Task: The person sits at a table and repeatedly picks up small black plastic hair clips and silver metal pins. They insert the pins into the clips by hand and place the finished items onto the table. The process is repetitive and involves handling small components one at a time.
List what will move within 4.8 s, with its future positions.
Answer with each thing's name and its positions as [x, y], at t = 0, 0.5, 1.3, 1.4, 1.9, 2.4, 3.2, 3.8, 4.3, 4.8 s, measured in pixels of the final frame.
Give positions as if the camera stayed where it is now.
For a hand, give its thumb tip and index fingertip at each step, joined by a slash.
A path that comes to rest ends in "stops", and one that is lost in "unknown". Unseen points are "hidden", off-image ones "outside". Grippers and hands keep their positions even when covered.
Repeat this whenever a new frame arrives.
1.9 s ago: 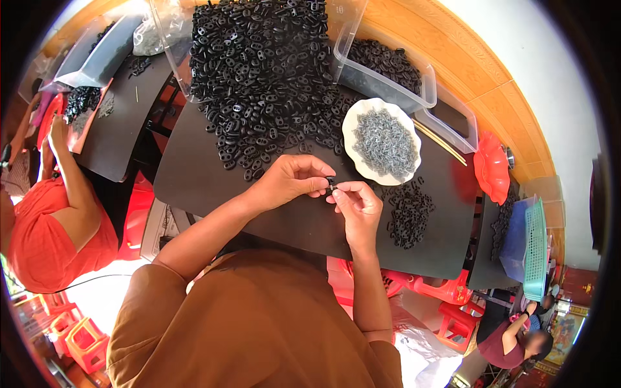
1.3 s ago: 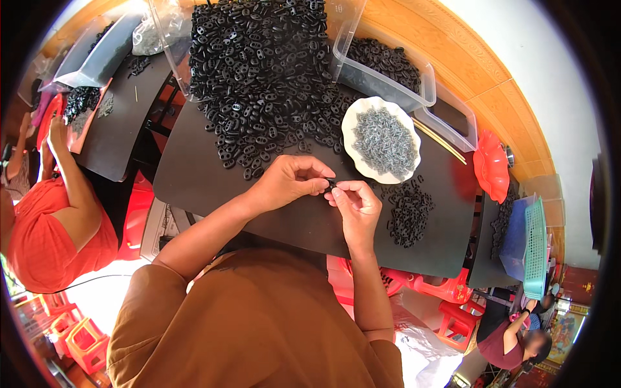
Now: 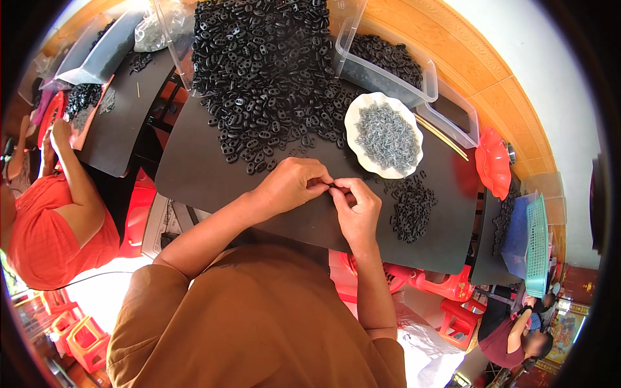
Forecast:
left hand: [324, 186]/[328, 180] [323, 192]/[327, 186] [322, 195]/[324, 191] [322, 195]/[323, 191] [321, 191]/[324, 186] [384, 55]/[394, 41] [294, 160]/[296, 152] [306, 164]/[306, 158] [324, 175]/[331, 166] [358, 224]/[403, 207]
right hand: [333, 188]/[337, 183] [334, 192]/[338, 190] [334, 197]/[336, 195] [335, 197]/[336, 195] [334, 194]/[336, 188] [342, 188]/[343, 184] [380, 156]/[383, 155] [387, 153]/[385, 147] [390, 147]/[390, 143] [416, 126]/[413, 120]

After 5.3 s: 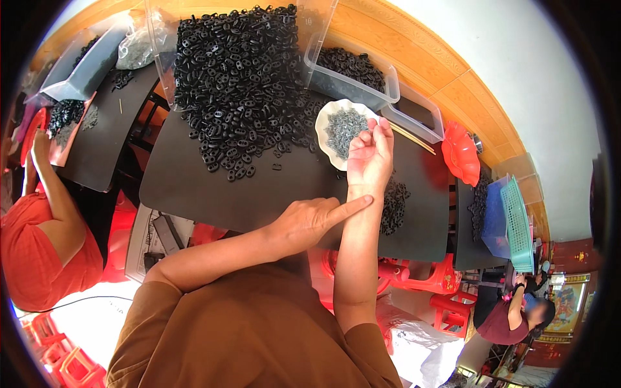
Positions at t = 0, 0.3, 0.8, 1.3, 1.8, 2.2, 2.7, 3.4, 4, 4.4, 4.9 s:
small black plastic clip lever: hidden hidden hidden hidden hidden hidden hidden hidden hidden [316, 177] [311, 161]
left hand: [324, 218]/[368, 198] [329, 220]/[368, 197] [336, 228]/[364, 203] [337, 230]/[362, 214] [335, 231]/[364, 211] [336, 232]/[372, 208] [329, 227]/[366, 198] [329, 231]/[369, 211] [331, 234]/[366, 207] [312, 178]/[317, 175] [309, 166]/[310, 161]
right hand: [381, 127]/[383, 120] [382, 125]/[386, 119] [382, 125]/[390, 118] [382, 127]/[388, 118] [380, 128]/[383, 116] [374, 128]/[379, 118] [372, 129]/[378, 122] [373, 132]/[381, 124] [375, 141]/[383, 135] [354, 150]/[355, 142] [351, 148]/[353, 145]

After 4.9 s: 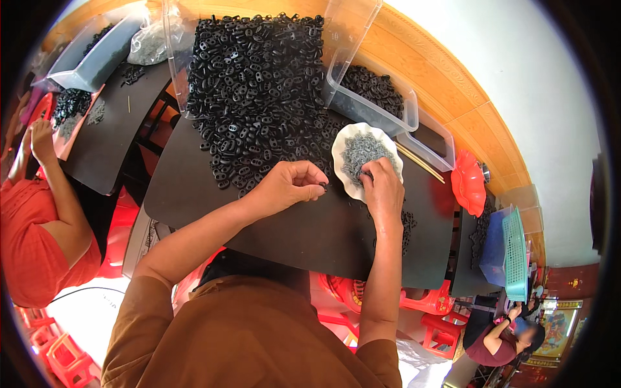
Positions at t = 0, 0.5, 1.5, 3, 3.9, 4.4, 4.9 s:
left hand: [322, 191]/[323, 186] [321, 188]/[322, 184] [321, 190]/[321, 187] [321, 191]/[323, 188] [321, 189]/[325, 185] [353, 174]/[352, 173] [359, 172]/[355, 177]
right hand: [364, 173]/[367, 171] [369, 171]/[369, 168] [377, 174]/[377, 170] [362, 172]/[363, 167] stops

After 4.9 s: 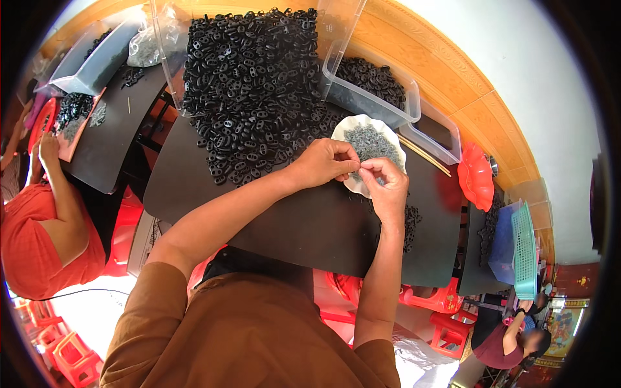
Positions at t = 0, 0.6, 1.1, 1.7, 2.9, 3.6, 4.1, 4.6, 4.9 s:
small black plastic clip lever: hidden hidden [342, 173] [339, 176] [337, 174] [339, 169] [338, 175] [316, 189] [313, 188]
small silver metal spring pin: [359, 167] [350, 169] [345, 171] [343, 173] [339, 176] hidden hidden hidden hidden
left hand: [359, 165]/[356, 170] [348, 162]/[347, 166] [337, 170]/[341, 169] [331, 176]/[335, 169] [332, 178]/[335, 170] [333, 169]/[333, 163] [312, 161]/[315, 153] [288, 189]/[292, 181] [284, 163]/[285, 158]
right hand: [363, 169]/[365, 165] [352, 166]/[354, 163] [348, 168]/[348, 168] [349, 172]/[348, 171] [342, 176]/[345, 174] [341, 172]/[346, 164] [340, 181]/[343, 180] [318, 193]/[320, 190] [317, 192]/[318, 189]

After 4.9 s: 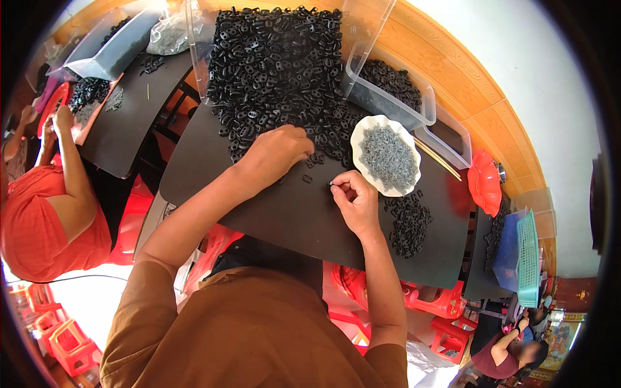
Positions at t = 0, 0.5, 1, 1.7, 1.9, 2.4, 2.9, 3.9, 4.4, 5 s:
black oval plastic clip: hidden hidden [335, 164] [336, 166] [336, 168] [335, 172] [332, 179] [331, 184] hidden hidden
left hand: [304, 158]/[305, 152] [314, 159]/[316, 155] [331, 168]/[336, 165] [327, 170]/[333, 162] [327, 170]/[333, 163] [326, 175]/[333, 168] [324, 179]/[331, 173] [323, 182]/[327, 178] [323, 186]/[325, 183] [322, 187]/[325, 185]

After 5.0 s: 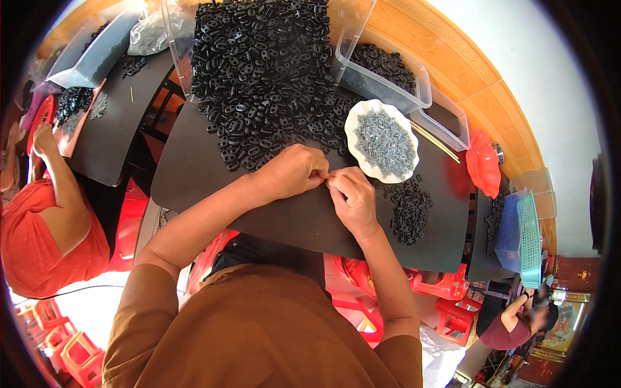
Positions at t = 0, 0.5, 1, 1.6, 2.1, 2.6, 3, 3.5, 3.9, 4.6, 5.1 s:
left hand: [319, 177]/[322, 174] [321, 178]/[324, 174] [321, 181]/[324, 179] [329, 174]/[333, 170] [330, 174]/[334, 174] [327, 182]/[333, 181] [331, 167]/[337, 166] [324, 146]/[328, 143] [313, 132]/[316, 126] [302, 172]/[304, 165] [312, 168]/[320, 166]
right hand: [331, 183]/[333, 184] [333, 182]/[338, 177] [331, 184]/[335, 182] [332, 180]/[338, 170] [330, 185]/[340, 173] [332, 186]/[341, 181] [335, 180]/[341, 169] [395, 102]/[401, 91] [373, 155]/[374, 150] [383, 145]/[385, 147] [357, 154]/[356, 152]

